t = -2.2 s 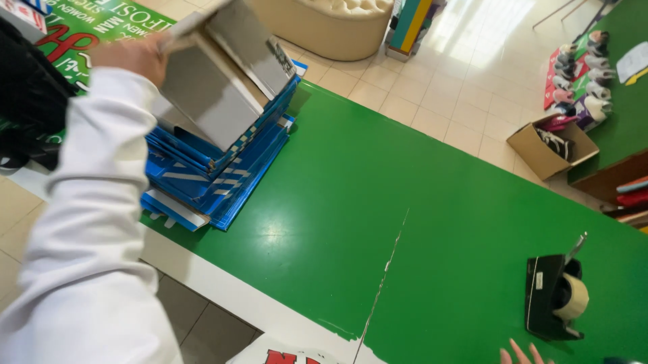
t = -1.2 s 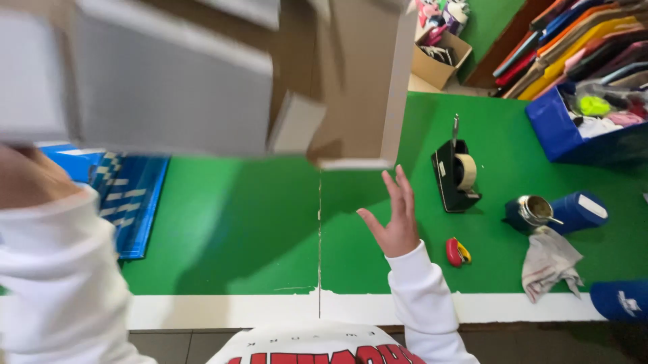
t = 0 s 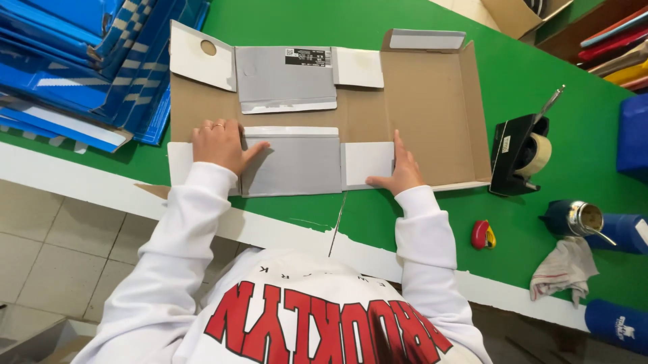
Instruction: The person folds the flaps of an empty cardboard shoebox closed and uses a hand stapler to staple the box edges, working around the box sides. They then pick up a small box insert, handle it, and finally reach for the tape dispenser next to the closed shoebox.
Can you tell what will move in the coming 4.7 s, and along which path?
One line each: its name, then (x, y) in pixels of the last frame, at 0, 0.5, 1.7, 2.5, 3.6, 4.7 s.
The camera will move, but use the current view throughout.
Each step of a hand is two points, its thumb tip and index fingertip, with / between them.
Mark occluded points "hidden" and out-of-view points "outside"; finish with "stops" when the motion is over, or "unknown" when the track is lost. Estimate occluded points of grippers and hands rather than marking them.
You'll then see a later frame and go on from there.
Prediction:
grey cardboard shoebox: (324, 119) (326, 119) (322, 128) (323, 124) (347, 118) (351, 120)
left hand: (266, 147)/(235, 133) (276, 129)/(244, 125) (263, 217)/(272, 207) (200, 174)/(189, 154) (287, 203)/(291, 198) (292, 204)/(294, 201)
right hand: (368, 183)/(400, 132) (373, 173)/(398, 138) (333, 215)/(337, 192) (341, 207)/(331, 197) (344, 211)/(338, 204) (347, 194)/(344, 184)

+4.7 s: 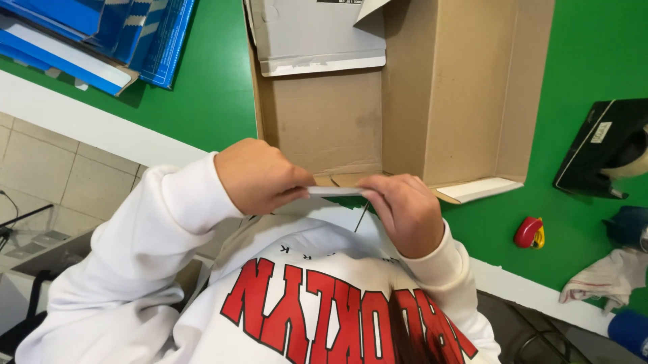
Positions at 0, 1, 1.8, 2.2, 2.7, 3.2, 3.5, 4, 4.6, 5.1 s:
grey cardboard shoebox: (390, 96) (390, 86) (391, 86) (404, 91) (393, 89) (394, 87) (393, 88) (385, 98) (373, 103) (375, 91)
red and yellow mini stapler: (530, 233) (530, 233) (530, 233) (530, 233) (540, 225) (413, 185) (403, 186) (447, 156) (417, 145) (429, 147)
left hand: (302, 196)/(304, 190) (285, 198)/(295, 179) (334, 172)/(345, 158) (356, 163)/(356, 158) (369, 162)/(362, 161) (367, 165)/(371, 152) (369, 165)/(366, 156) (375, 156)/(357, 160) (369, 149)/(364, 154) (368, 150)/(366, 152)
right hand: (369, 192)/(367, 183) (350, 189)/(348, 174) (371, 171)/(368, 161) (553, 212)/(577, 211) (563, 214)/(570, 202) (396, 184)/(417, 153) (385, 183)/(408, 153) (469, 138)/(468, 135) (444, 117)/(440, 121) (415, 169)/(427, 127)

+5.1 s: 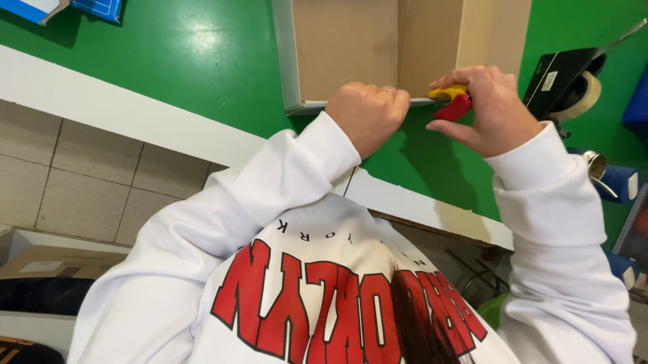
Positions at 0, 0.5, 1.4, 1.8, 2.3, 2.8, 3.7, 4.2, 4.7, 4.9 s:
grey cardboard shoebox: (395, 45) (403, 33) outside outside outside outside outside outside outside outside
red and yellow mini stapler: (452, 102) (445, 109) (439, 117) (445, 115) (444, 119) (442, 115) (382, 116) (385, 115) (332, 115) (330, 119)
left hand: (384, 110)/(383, 111) (387, 112)/(384, 114) (410, 114)/(392, 118) (411, 113)/(392, 116) (411, 116)/(392, 121) (359, 112)/(366, 99) (329, 107)/(330, 105) (312, 109)/(313, 103) (299, 117)/(312, 98) (306, 120)/(301, 89)
right hand: (431, 128)/(447, 83) (421, 132)/(442, 84) (432, 142)/(439, 98) (432, 138)/(440, 97) (429, 138)/(440, 103) (427, 133)/(433, 101) (372, 141)/(375, 98) (374, 134)/(377, 99) (325, 141)/(323, 93) (322, 146)/(318, 95)

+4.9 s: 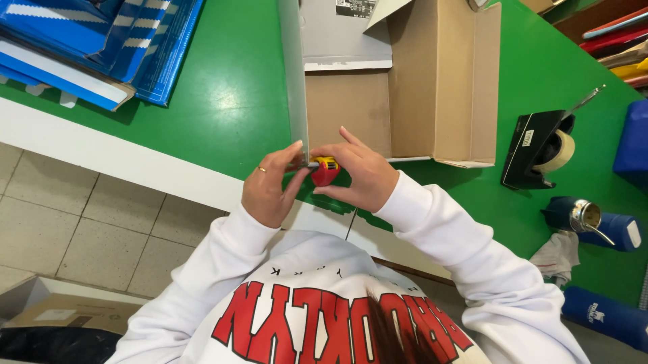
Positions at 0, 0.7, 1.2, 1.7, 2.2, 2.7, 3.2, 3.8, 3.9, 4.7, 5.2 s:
grey cardboard shoebox: (390, 76) (391, 75) (396, 72) (394, 93) (401, 96) (375, 128) (371, 123) (372, 124) (372, 123) (377, 121) (380, 121)
red and yellow mini stapler: (325, 170) (323, 170) (341, 163) (336, 180) (461, 172) (454, 218) (417, 208) (411, 208) (411, 207) (402, 217) (403, 213)
left hand: (305, 171)/(301, 147) (295, 179)/(307, 158) (287, 158)/(306, 131) (296, 161)/(317, 146) (325, 182)/(331, 168) (375, 240)/(385, 225) (383, 234)/(382, 226) (379, 236)/(379, 233) (377, 236)/(379, 233) (383, 232)/(378, 232) (384, 233)/(379, 231)
right hand: (319, 192)/(315, 151) (313, 189)/(314, 155) (333, 189)/(334, 149) (328, 201)/(332, 163) (477, 178)/(465, 162) (463, 218)/(461, 202) (421, 219)/(416, 189) (420, 222)/(400, 199) (421, 224)/(399, 200) (402, 237)/(389, 205) (411, 232)/(391, 219)

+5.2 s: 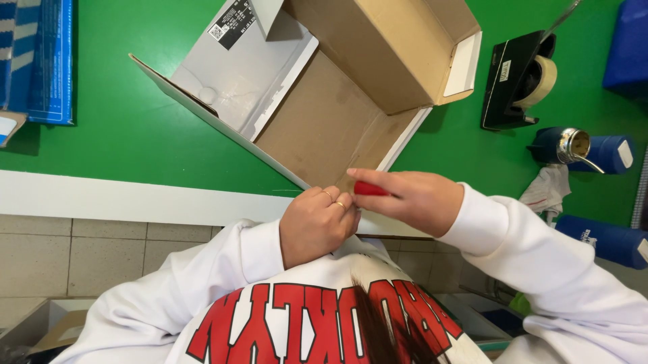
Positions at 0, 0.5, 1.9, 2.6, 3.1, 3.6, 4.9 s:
grey cardboard shoebox: (319, 91) (321, 87) (327, 79) (324, 82) stops
red and yellow mini stapler: (371, 189) (379, 188) (383, 218) (407, 194) (381, 181) (379, 172) (374, 175)
left hand: (352, 215)/(346, 215) (356, 216)/(352, 206) (371, 233)/(375, 202) (363, 219)/(365, 186) (353, 201)/(344, 196) stops
right hand: (383, 208)/(357, 199) (383, 194)/(367, 195) (386, 224)/(384, 210) (398, 219)/(410, 200) (377, 186)/(375, 161) (381, 176)/(381, 153) (376, 177)/(369, 163)

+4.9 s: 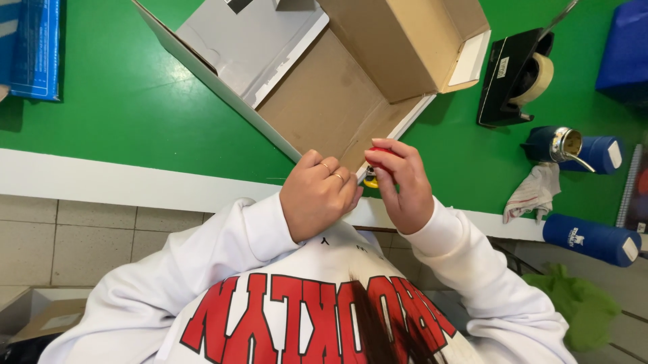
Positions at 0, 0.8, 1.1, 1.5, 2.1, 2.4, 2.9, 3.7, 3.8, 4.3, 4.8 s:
grey cardboard shoebox: (324, 73) (327, 69) (331, 67) (336, 72) (332, 86) (324, 83) (325, 77) (339, 74) (342, 73) (342, 71) (337, 82)
red and yellow mini stapler: (376, 167) (366, 171) (365, 174) (404, 162) (406, 175) (403, 180) (394, 171) (354, 158) (353, 162) (354, 162) (403, 136)
left hand: (355, 189)/(344, 187) (354, 186)/(346, 185) (354, 189)/(341, 191) (358, 193)/(347, 193) (354, 179)/(344, 179) (345, 173)/(337, 175) (344, 173)/(334, 175) (344, 172)/(331, 174) (344, 172)/(328, 175) (348, 173)/(333, 175) (351, 179)/(338, 181)
right hand: (377, 170)/(371, 155) (368, 189)/(353, 153) (374, 185)/(351, 158) (401, 179)/(390, 143) (397, 191)/(403, 156) (390, 196)/(397, 159) (383, 188)/(391, 150) (353, 166)/(345, 146) (358, 163)/(348, 148) (360, 165)/(350, 152) (407, 147)/(398, 127)

